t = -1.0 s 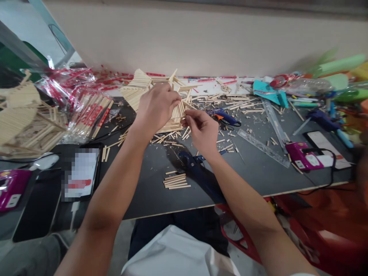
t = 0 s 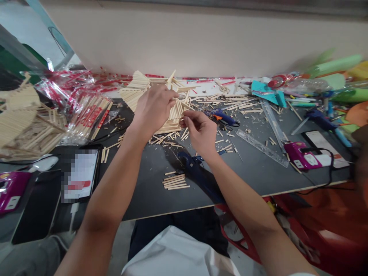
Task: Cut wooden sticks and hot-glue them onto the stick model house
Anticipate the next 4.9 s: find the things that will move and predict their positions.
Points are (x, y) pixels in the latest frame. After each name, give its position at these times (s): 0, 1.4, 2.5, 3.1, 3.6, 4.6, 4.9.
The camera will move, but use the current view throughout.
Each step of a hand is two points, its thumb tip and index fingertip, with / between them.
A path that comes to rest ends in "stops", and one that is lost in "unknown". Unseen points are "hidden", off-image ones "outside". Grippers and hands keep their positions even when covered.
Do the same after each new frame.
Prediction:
blue cutting pliers: (195, 167) (195, 167) (195, 170) (189, 157) (187, 158) stops
short wooden stick: (185, 106) (185, 106) (176, 147) (174, 144) (172, 145) stops
left hand: (173, 101)/(178, 99) (175, 104)/(179, 104) (169, 148)/(175, 144) (169, 147)/(175, 142) (168, 148)/(173, 146) (165, 147)/(171, 147) (163, 147)/(171, 146)
right hand: (185, 118)/(183, 115) (182, 120)/(183, 116) (200, 185)/(204, 155) (195, 166)/(190, 171) (191, 168)/(185, 170) (186, 166)/(188, 176) (186, 164)/(188, 175)

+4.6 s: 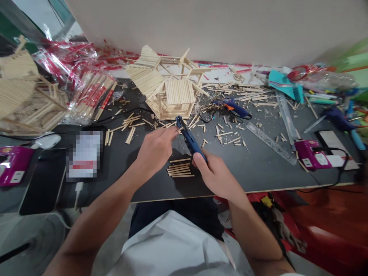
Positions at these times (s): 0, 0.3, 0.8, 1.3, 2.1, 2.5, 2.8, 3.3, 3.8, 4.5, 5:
blue cutting pliers: (193, 145) (192, 145) (193, 143) (203, 157) stops
blue hot glue gun with orange trigger: (232, 106) (232, 106) (232, 106) (232, 106) (231, 105) (249, 94) (269, 62) (228, 64) (225, 65) (227, 62) (228, 59)
left hand: (173, 133)/(178, 133) (171, 133)/(178, 133) (169, 137)/(182, 132) (183, 132)/(186, 136) (181, 133)/(184, 127) (179, 131)/(179, 127) stops
right hand: (194, 154)/(193, 165) (193, 153)/(194, 163) (196, 151)/(196, 162) (202, 165)/(213, 156) (228, 109)/(237, 107) (240, 106)/(245, 107) (247, 81)/(256, 79) (223, 83)/(235, 78) (220, 85)/(229, 80) (226, 80)/(229, 77) (225, 79)/(230, 76)

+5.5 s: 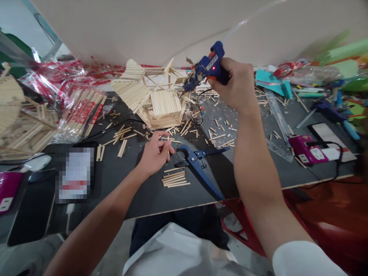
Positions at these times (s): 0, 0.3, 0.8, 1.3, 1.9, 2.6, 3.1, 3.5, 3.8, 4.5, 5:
blue hot glue gun with orange trigger: (210, 65) (210, 65) (210, 64) (224, 78) (224, 118) stops
short wooden stick: (172, 140) (173, 140) (173, 141) (179, 148) (193, 107) (189, 98) (188, 99) (177, 98) (176, 99) stops
left hand: (172, 142)/(169, 138) (172, 142)/(169, 138) (173, 142)/(170, 137) (179, 150)/(180, 151) (179, 108)/(187, 112) (186, 98)/(189, 104) (185, 100)/(189, 101) (172, 94)/(173, 93) (171, 98)/(174, 97) (173, 98)/(175, 100) (173, 99)/(177, 98)
right hand: (211, 82)/(212, 80) (206, 82)/(213, 79) (206, 81)/(213, 77) (220, 92)/(227, 92) (209, 106)/(204, 103) (192, 115)/(186, 92) (191, 115)/(186, 93) (186, 110)/(178, 91) (185, 111)/(175, 93) (185, 109)/(174, 94) (184, 110)/(175, 98)

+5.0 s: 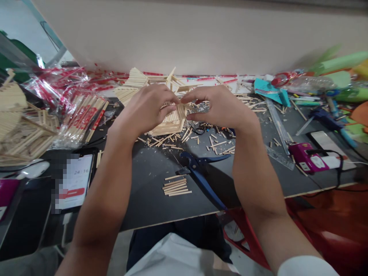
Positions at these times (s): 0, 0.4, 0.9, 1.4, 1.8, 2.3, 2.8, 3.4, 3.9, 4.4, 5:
short wooden stick: hidden hidden hidden hidden hidden hidden hidden (215, 140) (183, 96) (190, 106) (193, 109)
left hand: (176, 107)/(179, 106) (178, 109)/(181, 109) (177, 107)/(181, 102) (179, 107)/(181, 106) (178, 107)/(182, 106) (174, 109)/(178, 107) (156, 104)/(150, 104) (151, 103)/(154, 105) (182, 89)/(182, 94) (181, 100)/(184, 99) (199, 115)/(203, 134)
right hand: (187, 118)/(178, 106) (187, 118)/(177, 110) (190, 119)/(183, 101) (188, 118)/(183, 114) (184, 120)/(182, 113) (185, 119)/(184, 112) (227, 119)/(227, 120) (216, 140)/(215, 141) (185, 105)/(189, 104) (199, 116)/(196, 113) (200, 120)/(203, 115)

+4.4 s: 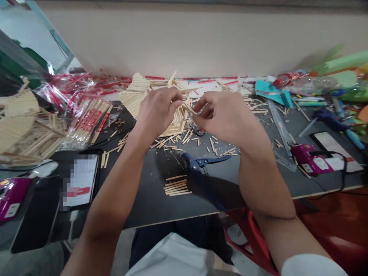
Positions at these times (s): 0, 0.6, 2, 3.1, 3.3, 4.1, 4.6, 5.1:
short wooden stick: (189, 109) (192, 112) (187, 113) (187, 118) (187, 116) (189, 117) (185, 145) (186, 146)
left hand: (181, 103)/(184, 103) (197, 118)/(201, 136) (192, 115)/(197, 125) (188, 122)/(194, 122) (187, 123)/(190, 124) (191, 126)/(189, 130) (183, 150)/(179, 156) (182, 148)/(176, 156)
right hand: (198, 119)/(195, 115) (199, 123)/(202, 118) (181, 107)/(189, 109) (179, 107)/(187, 107) (179, 107)/(187, 108) (182, 108)/(191, 110) (185, 146)/(189, 143) (184, 148)/(185, 146)

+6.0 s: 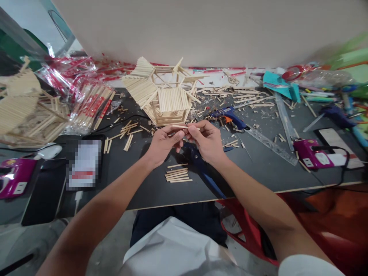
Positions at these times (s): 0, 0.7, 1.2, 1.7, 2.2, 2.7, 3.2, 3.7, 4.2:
blue cutting pliers: (200, 163) (200, 163) (207, 153) (199, 147) (196, 146) (195, 146) (194, 145) (193, 144) (198, 159)
short wooden stick: (180, 126) (176, 126) (180, 132) (185, 133) (183, 134) (183, 134) (183, 134) (182, 132) (179, 137)
left hand: (187, 131)/(187, 130) (180, 124)/(179, 128) (178, 130)/(181, 135) (178, 135)/(181, 135) (181, 135)/(181, 137) (180, 135)/(181, 137) (180, 135)/(180, 137) (178, 134)/(180, 135) (173, 133)/(182, 123)
right hand: (189, 127)/(190, 128) (194, 153)/(196, 138) (213, 164)/(212, 156) (205, 154)/(202, 162) (200, 156)/(196, 158) (200, 156)/(195, 159) (196, 151)/(198, 164) (195, 152)/(198, 162) (198, 167)/(210, 152)

